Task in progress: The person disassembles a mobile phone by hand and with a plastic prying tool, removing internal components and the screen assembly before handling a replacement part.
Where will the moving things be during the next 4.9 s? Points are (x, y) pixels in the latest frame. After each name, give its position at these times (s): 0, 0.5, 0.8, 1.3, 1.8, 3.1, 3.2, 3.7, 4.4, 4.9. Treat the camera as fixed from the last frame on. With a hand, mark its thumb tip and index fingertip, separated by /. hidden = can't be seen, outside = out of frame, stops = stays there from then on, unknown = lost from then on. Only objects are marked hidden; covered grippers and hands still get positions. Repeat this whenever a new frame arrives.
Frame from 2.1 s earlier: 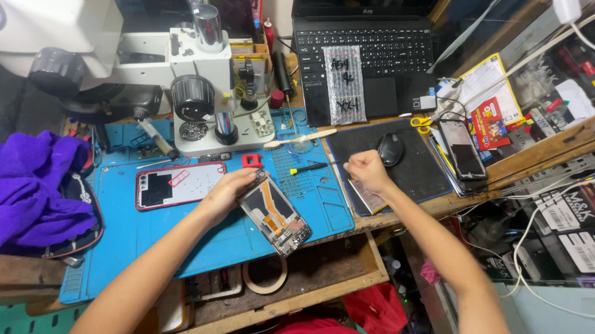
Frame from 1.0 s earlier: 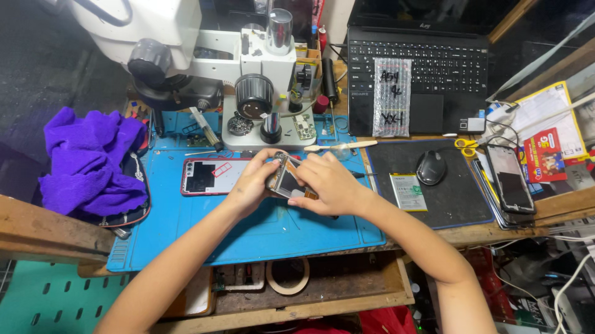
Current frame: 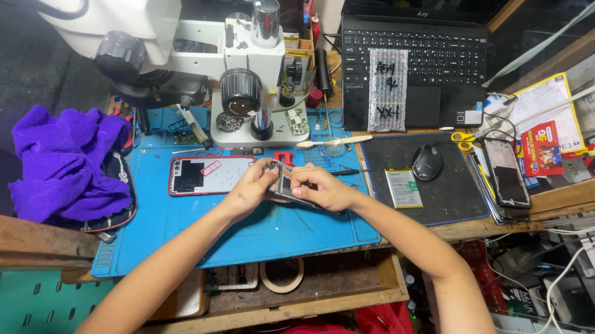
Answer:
opened phone body with orange flex cable: (297, 186) (288, 182) (289, 182) (325, 199) (307, 177) (296, 186) (295, 186) (300, 192) (294, 185) (293, 189)
left hand: (276, 170)/(282, 167) (283, 181)/(289, 160) (285, 185)/(292, 156) (293, 195)/(306, 158) (278, 182)/(283, 144) (292, 188)/(296, 163) (292, 185)/(298, 162) (283, 174)/(306, 177) (277, 170)/(297, 163) (265, 161)/(295, 162)
right hand: (293, 194)/(301, 194) (287, 199)/(295, 198) (290, 188)/(304, 193) (338, 148)/(350, 159) (335, 187)/(325, 164) (314, 178)/(313, 165) (313, 178)/(312, 167) (312, 180)/(313, 169) (305, 181)/(319, 182) (313, 188)/(318, 193)

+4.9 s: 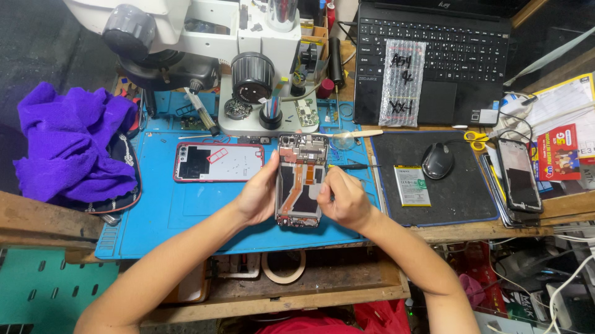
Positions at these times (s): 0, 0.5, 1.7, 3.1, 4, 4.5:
opened phone body with orange flex cable: (301, 181) (303, 183) (305, 190) (279, 173) (284, 183) (284, 181)
left hand: (275, 151)/(305, 154) (287, 166)/(312, 166) (296, 163)/(310, 172) (258, 140)/(295, 151) (292, 176)/(302, 167) (284, 176)/(298, 158)
right hand: (322, 181)/(328, 186) (314, 174)/(330, 181) (318, 185)/(331, 195) (290, 202)/(306, 174) (304, 201)/(316, 205) (302, 210)/(325, 190)

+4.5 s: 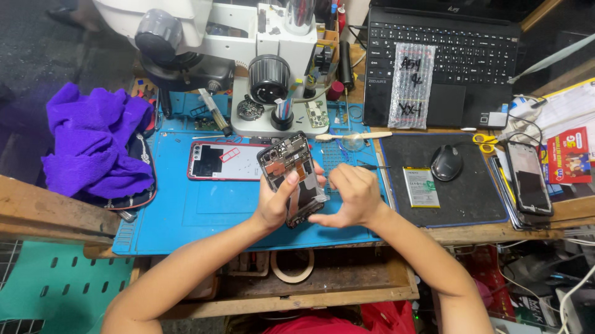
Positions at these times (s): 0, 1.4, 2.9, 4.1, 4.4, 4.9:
opened phone body with orange flex cable: (294, 179) (286, 175) (296, 173) (297, 175) (303, 184) (317, 219)
left hand: (294, 174)/(307, 157) (301, 173)/(301, 151) (318, 176)/(318, 162) (312, 183)/(315, 152) (326, 197)/(315, 158) (328, 218)/(336, 192)
right hand: (311, 208)/(333, 189) (307, 195)/(316, 198) (312, 203)/(321, 214) (310, 197)/(312, 203) (313, 205)/(312, 211) (305, 212)/(313, 211)

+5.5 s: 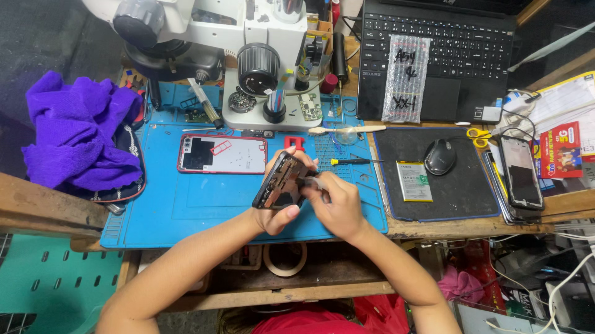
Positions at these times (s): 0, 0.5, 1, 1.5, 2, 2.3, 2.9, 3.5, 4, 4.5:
opened phone body with orange flex cable: (283, 183) (303, 190) (293, 194) (296, 197) (297, 196) (297, 196) (297, 191) (297, 193) stops
left hand: (295, 210)/(291, 149) (217, 182)/(305, 140) (298, 154)/(312, 140) (299, 157)/(309, 143) (303, 166)/(314, 149) (305, 168)/(316, 148) (302, 162)/(313, 142) (302, 161)/(314, 146) (308, 167)/(320, 151) (307, 169)/(320, 151)
right hand: (305, 186)/(310, 182) (339, 175)/(332, 169) (308, 187)/(307, 171) (305, 172)/(306, 190) (313, 174)/(319, 191) (317, 180)/(320, 198) (314, 182)/(328, 198) (304, 175)/(325, 198) (314, 180)/(329, 202) (315, 186)/(333, 206)

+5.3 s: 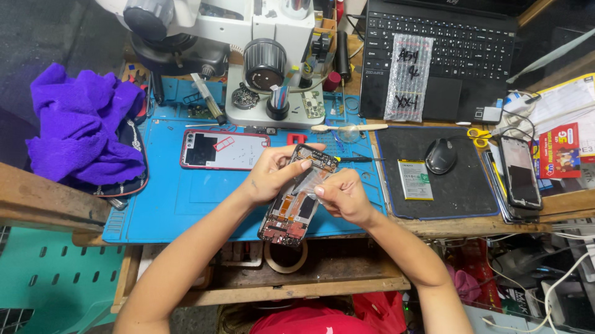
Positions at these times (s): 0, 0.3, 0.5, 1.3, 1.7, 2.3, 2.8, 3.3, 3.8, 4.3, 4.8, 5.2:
opened phone body with orange flex cable: (297, 196) (298, 196) (297, 197) (296, 180) (299, 181) (300, 180) (300, 180) (309, 182) (306, 180) (308, 183) (305, 180) (303, 181)
left hand: (308, 163)/(322, 148) (307, 164)/(322, 149) (306, 163)/(322, 150) (298, 153)/(304, 130) (301, 157)/(304, 131) (307, 163)/(305, 131) (303, 156)/(306, 129) (311, 152)/(312, 130) (298, 151)/(300, 131) (302, 154)/(299, 136) (296, 158)/(290, 143) (287, 169)/(298, 142)
right hand: (320, 187)/(341, 207) (321, 189)/(342, 207) (322, 188)/(344, 207) (313, 180)/(331, 173) (302, 168)/(314, 170) (305, 159)/(310, 166) (308, 158)/(314, 172) (321, 158)/(319, 172) (340, 154)/(327, 165) (346, 157)/(323, 157) (314, 169)/(325, 168) (321, 162)/(326, 168)

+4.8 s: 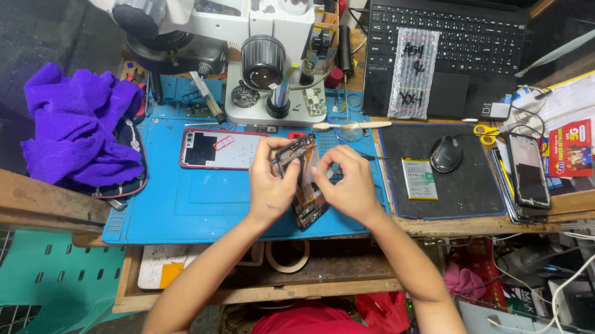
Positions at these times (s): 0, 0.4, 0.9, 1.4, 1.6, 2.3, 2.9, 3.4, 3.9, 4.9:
opened phone body with orange flex cable: (305, 181) (303, 183) (299, 188) (303, 185) (300, 187) (311, 194) (318, 194) (313, 190) (316, 202) (319, 201)
left hand: (296, 159)/(289, 144) (287, 170)/(299, 142) (295, 164)/(299, 147) (303, 175)/(295, 165) (298, 177)/(289, 168) (304, 183)/(295, 178) (305, 185)/(294, 178) (303, 188)/(294, 183) (296, 178)/(323, 175) (312, 205)/(327, 177)
right hand: (315, 170)/(326, 169) (322, 162)/(327, 169) (315, 162)/(308, 158) (302, 176)/(316, 174) (300, 180)/(315, 177) (320, 167)/(327, 175) (327, 165)/(334, 177) (300, 212)/(324, 181) (305, 202)/(316, 195) (309, 181)/(315, 189)

